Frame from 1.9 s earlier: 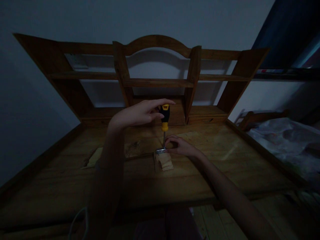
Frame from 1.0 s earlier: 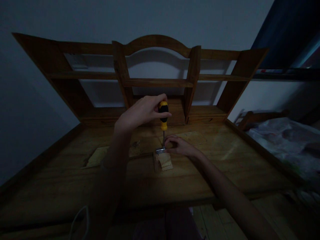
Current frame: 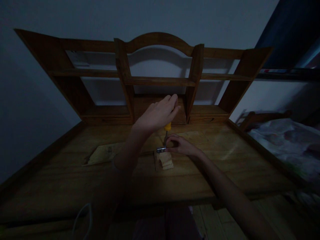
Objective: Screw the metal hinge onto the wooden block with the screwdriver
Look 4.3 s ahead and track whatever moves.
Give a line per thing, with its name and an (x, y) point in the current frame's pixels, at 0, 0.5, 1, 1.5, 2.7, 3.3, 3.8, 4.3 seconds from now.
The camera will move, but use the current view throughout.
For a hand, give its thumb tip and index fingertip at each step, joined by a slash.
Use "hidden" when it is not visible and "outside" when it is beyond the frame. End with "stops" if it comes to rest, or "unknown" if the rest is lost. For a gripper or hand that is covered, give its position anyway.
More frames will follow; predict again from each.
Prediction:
left hand: (180, 110)/(178, 107) (176, 117)/(173, 109) (176, 111)/(177, 107) (176, 112)/(179, 111) (174, 115)/(176, 110) (178, 114)/(176, 109) (174, 118)/(179, 109) (175, 117)/(176, 110)

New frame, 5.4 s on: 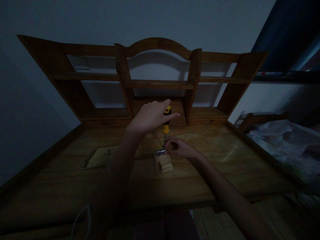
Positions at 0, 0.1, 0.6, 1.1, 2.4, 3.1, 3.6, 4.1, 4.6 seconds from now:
left hand: (176, 116)/(169, 109) (176, 116)/(168, 110) (180, 116)/(173, 113) (173, 124)/(176, 114) (174, 123)/(176, 110) (173, 124)/(180, 114) (176, 124)/(172, 114) (178, 125)/(175, 111) (176, 123)/(178, 114)

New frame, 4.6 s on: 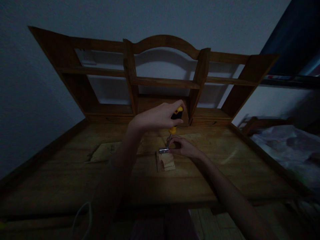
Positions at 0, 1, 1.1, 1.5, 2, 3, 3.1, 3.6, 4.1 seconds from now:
yellow and black screwdriver: (173, 129) (174, 126) (174, 128) (173, 127) (172, 128) (173, 123) (172, 121) (161, 103) (156, 121)
left hand: (182, 122)/(184, 113) (187, 117)/(179, 106) (187, 121)/(183, 109) (184, 121)/(182, 112) (179, 122)/(179, 110) (182, 116)/(176, 106) (182, 114)/(176, 103) (148, 93)/(146, 95) (146, 122)/(149, 120)
right hand: (169, 152)/(169, 147) (169, 152)/(169, 147) (169, 152)/(169, 147) (169, 152)/(168, 147) (169, 152)/(169, 147) (168, 149)/(168, 147) (168, 148)/(168, 147) (164, 147)/(166, 147) (165, 147)/(165, 146)

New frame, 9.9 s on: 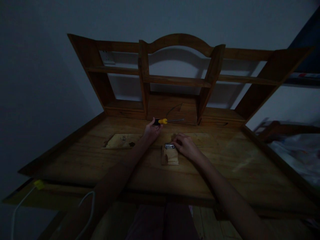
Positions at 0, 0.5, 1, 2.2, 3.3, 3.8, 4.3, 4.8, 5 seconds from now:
right hand: (173, 142)/(174, 144) (173, 143)/(173, 143) (174, 142)/(172, 144) (171, 143)/(174, 143) (173, 142)/(172, 143) (172, 143)/(171, 141) (174, 142)/(170, 140) (175, 143)/(168, 139) (172, 143)/(171, 139)

